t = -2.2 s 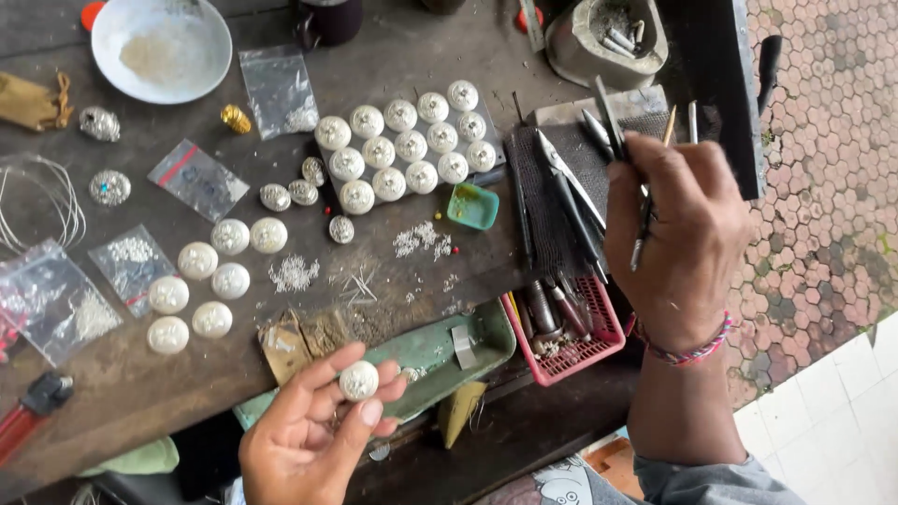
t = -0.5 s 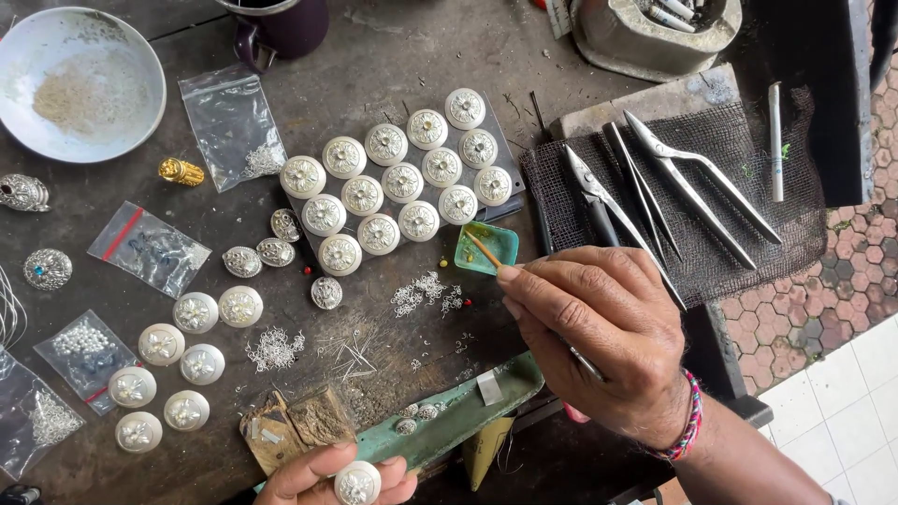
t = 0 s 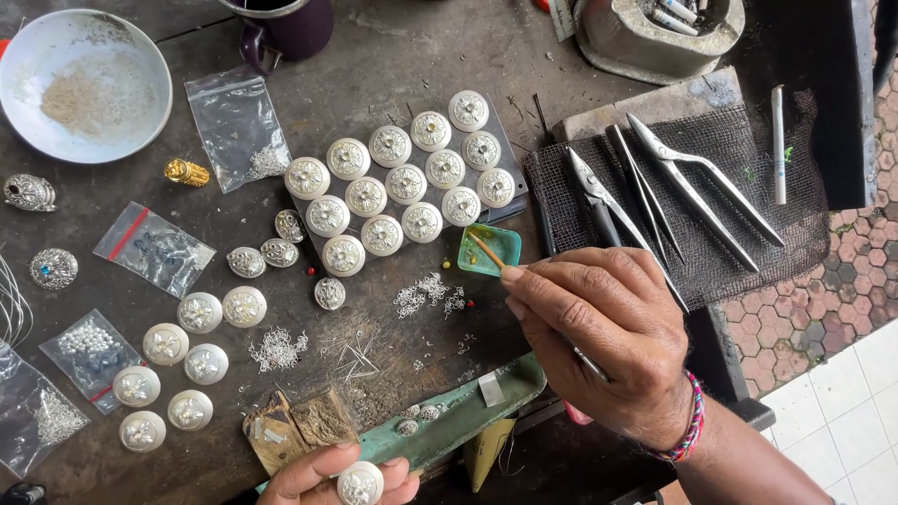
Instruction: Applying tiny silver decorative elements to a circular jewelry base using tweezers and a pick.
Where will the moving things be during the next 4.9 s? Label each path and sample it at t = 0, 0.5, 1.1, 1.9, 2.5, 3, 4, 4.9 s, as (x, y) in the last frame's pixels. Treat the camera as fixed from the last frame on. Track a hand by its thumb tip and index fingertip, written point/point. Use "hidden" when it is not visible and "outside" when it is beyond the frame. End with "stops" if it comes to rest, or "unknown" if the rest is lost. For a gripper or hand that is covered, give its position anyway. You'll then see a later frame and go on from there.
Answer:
round ornate silver jewelry base: hidden (361, 481) (337, 495) outside outside outside outside (339, 495)
wood-tipped pick with black handle: (539, 306) (550, 313) (562, 470) outside outside outside outside (637, 438)
right hand: (514, 291)/(509, 278) (519, 303)/(518, 287) (534, 454)/(541, 437) outside outside outside outside (590, 365)/(573, 359)

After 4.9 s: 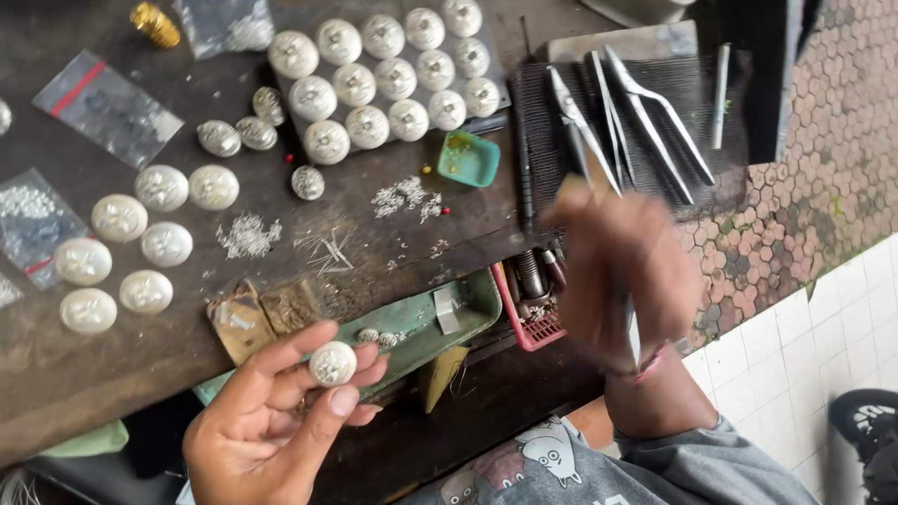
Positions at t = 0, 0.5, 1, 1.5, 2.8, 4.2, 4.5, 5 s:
wood-tipped pick with black handle: (617, 281) (650, 141) (564, 216) (509, 215) (502, 216) (442, 362) (438, 364) (433, 340)
long metal tweezers: (612, 119) (599, 109) (556, 242) (508, 229) (497, 226) (452, 380) (451, 381) (441, 338)
right hand: (583, 223)/(568, 220) (617, 141)/(622, 108) (542, 240)/(550, 236) (475, 222)/(485, 208) (468, 221)/(477, 213) (411, 393)/(420, 390) (407, 395)/(424, 388) (404, 358)/(417, 333)

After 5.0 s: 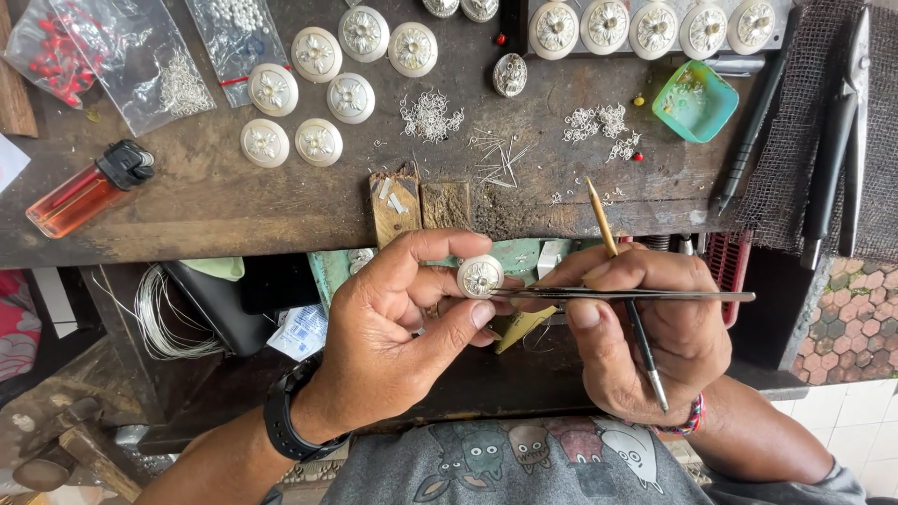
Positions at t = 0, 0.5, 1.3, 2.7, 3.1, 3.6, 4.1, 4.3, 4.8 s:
round ornate silver jewelry base: (480, 276) (471, 276) (479, 288) (378, 266) (354, 266) (359, 266) (360, 268) (363, 268) (368, 263)
wood-tipped pick with black handle: (626, 295) (639, 293) (820, 317) (767, 290) (571, 309) (564, 314) (563, 314) (564, 315) (568, 328)
long metal tweezers: (622, 295) (631, 285) hidden outside stops
metal snips with black handle: (843, 137) (843, 137) (843, 137) (730, 259) (538, 294) (530, 301) stops
left hand: (489, 309)/(484, 244) (485, 311)/(469, 249) (501, 320)/(478, 262) (412, 297)/(377, 244) (388, 299)/(348, 243) (388, 299)/(347, 242) (390, 296)/(344, 247) (396, 298)/(346, 249) (398, 290)/(355, 241)
right hand: (583, 302)/(606, 281) (602, 301)/(620, 281) (792, 326)/(799, 300) (720, 303)/(725, 295) (510, 340)/(552, 309) (503, 346)/(545, 316) (502, 345)/(541, 314) (501, 344)/(540, 312) (508, 341)/(540, 321)

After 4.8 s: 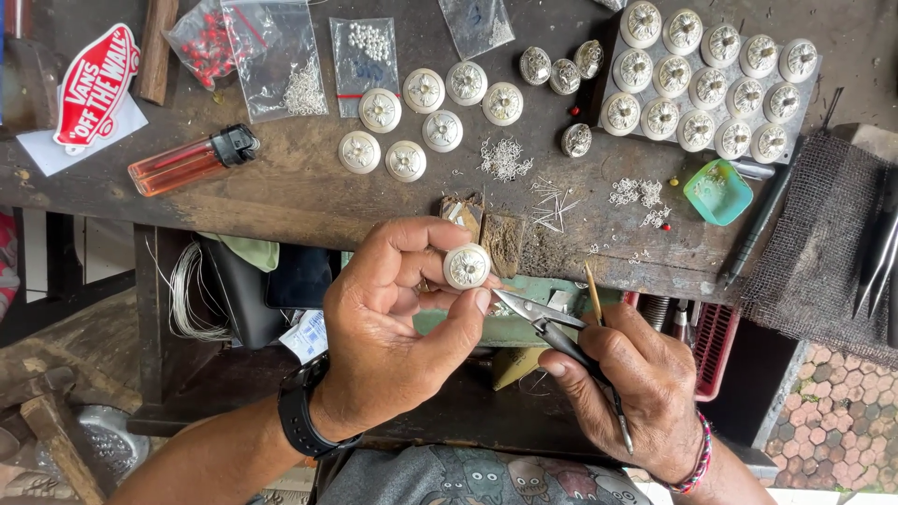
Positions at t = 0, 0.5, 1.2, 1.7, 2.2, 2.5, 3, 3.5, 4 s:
round ornate silver jewelry base: (466, 265) (491, 277) (520, 307) (532, 307) (520, 298) (521, 298) (541, 308) (544, 312) (546, 316)
wood-tipped pick with black handle: (608, 358) (822, 345) outside outside (663, 331) (660, 330) (674, 320) (668, 323) (665, 323)
long metal tweezers: (878, 274) (878, 274) outside outside (645, 331) (642, 327) (656, 312) (646, 313) (642, 311)
metal snips with black handle: (561, 332) (742, 291) (839, 251) stops
left hand: (485, 293)/(461, 244) (514, 308)/(491, 255) (531, 336)/(518, 285) (551, 337)/(533, 287) (534, 329)/(517, 275) (534, 328)/(518, 276) (548, 338)/(544, 283) (549, 341)/(550, 286) (543, 346)/(553, 289)
right hand: (552, 362)/(580, 350) (759, 336)/(775, 329) outside (890, 330)/outside (630, 342)/(637, 324) (622, 337)/(638, 320) (642, 326)/(644, 305) (633, 326)/(636, 309) (627, 322)/(631, 306)

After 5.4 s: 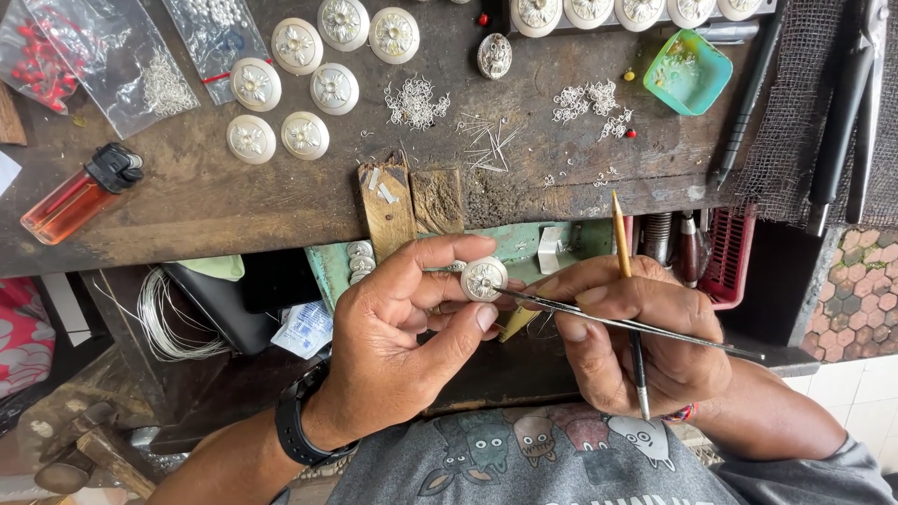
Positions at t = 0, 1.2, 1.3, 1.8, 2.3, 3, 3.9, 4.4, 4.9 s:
wood-tipped pick with black handle: (631, 306) (630, 304) (630, 304) (628, 304) (629, 304) (632, 303) (629, 303) (635, 332) (625, 333)
long metal tweezers: (629, 324) (628, 325) (628, 324) (627, 323) (627, 323) (632, 324) (630, 324) (624, 367) (616, 367)
left hand: (492, 313)/(488, 250) (491, 311)/(488, 246) (491, 312)/(488, 246) (490, 312)/(487, 247) (490, 311)/(487, 247) (491, 313)/(488, 248) (491, 311)/(488, 247) (493, 312)/(473, 258) (498, 315)/(472, 264)
right hand: (574, 319)/(571, 324) (572, 320)/(568, 321) (573, 319)/(570, 322) (569, 318)/(567, 320) (573, 318)/(572, 323) (575, 320)/(581, 322) (572, 320)/(576, 321) (570, 353)/(584, 336) (563, 359)/(575, 338)

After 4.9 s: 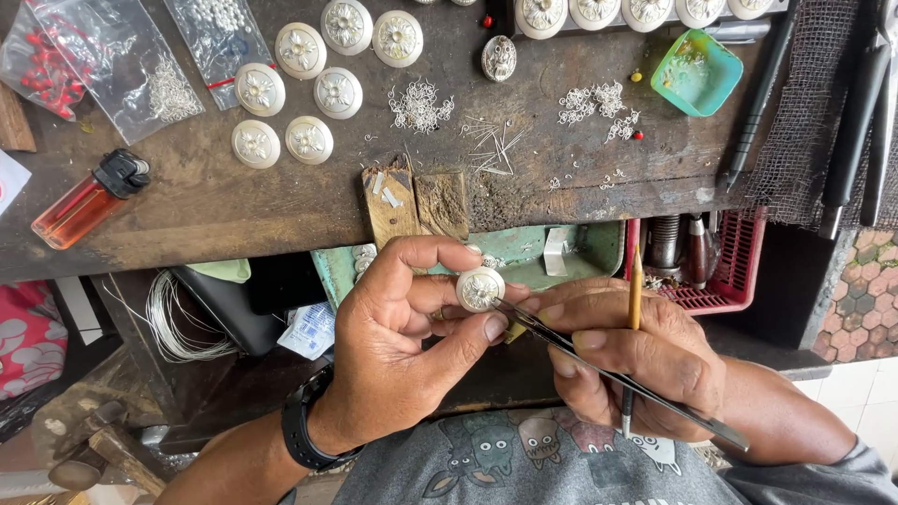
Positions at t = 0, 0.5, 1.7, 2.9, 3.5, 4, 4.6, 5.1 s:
round ornate silver jewelry base: (480, 289) (480, 288) (484, 284) (486, 283) (511, 298) (503, 283) (464, 287) (483, 285)
wood-tipped pick with black handle: (631, 341) (629, 338) (628, 325) (660, 329) outside outside (874, 122) (861, 125)
long metal tweezers: (622, 375) (618, 372) (621, 353) (646, 354) outside outside stops
left hand: (502, 322)/(476, 270) (502, 319)/(475, 268) (490, 318)/(486, 255) (497, 319)/(493, 254) (520, 336)/(520, 263) (513, 311)/(506, 249) (465, 321)/(466, 261) (474, 319)/(481, 257)
right hand: (568, 366)/(580, 345) (568, 361)/(580, 344) (574, 350)/(587, 330) (599, 349)/(622, 333) outside outside (849, 82)/(858, 74) (830, 84)/(845, 72)

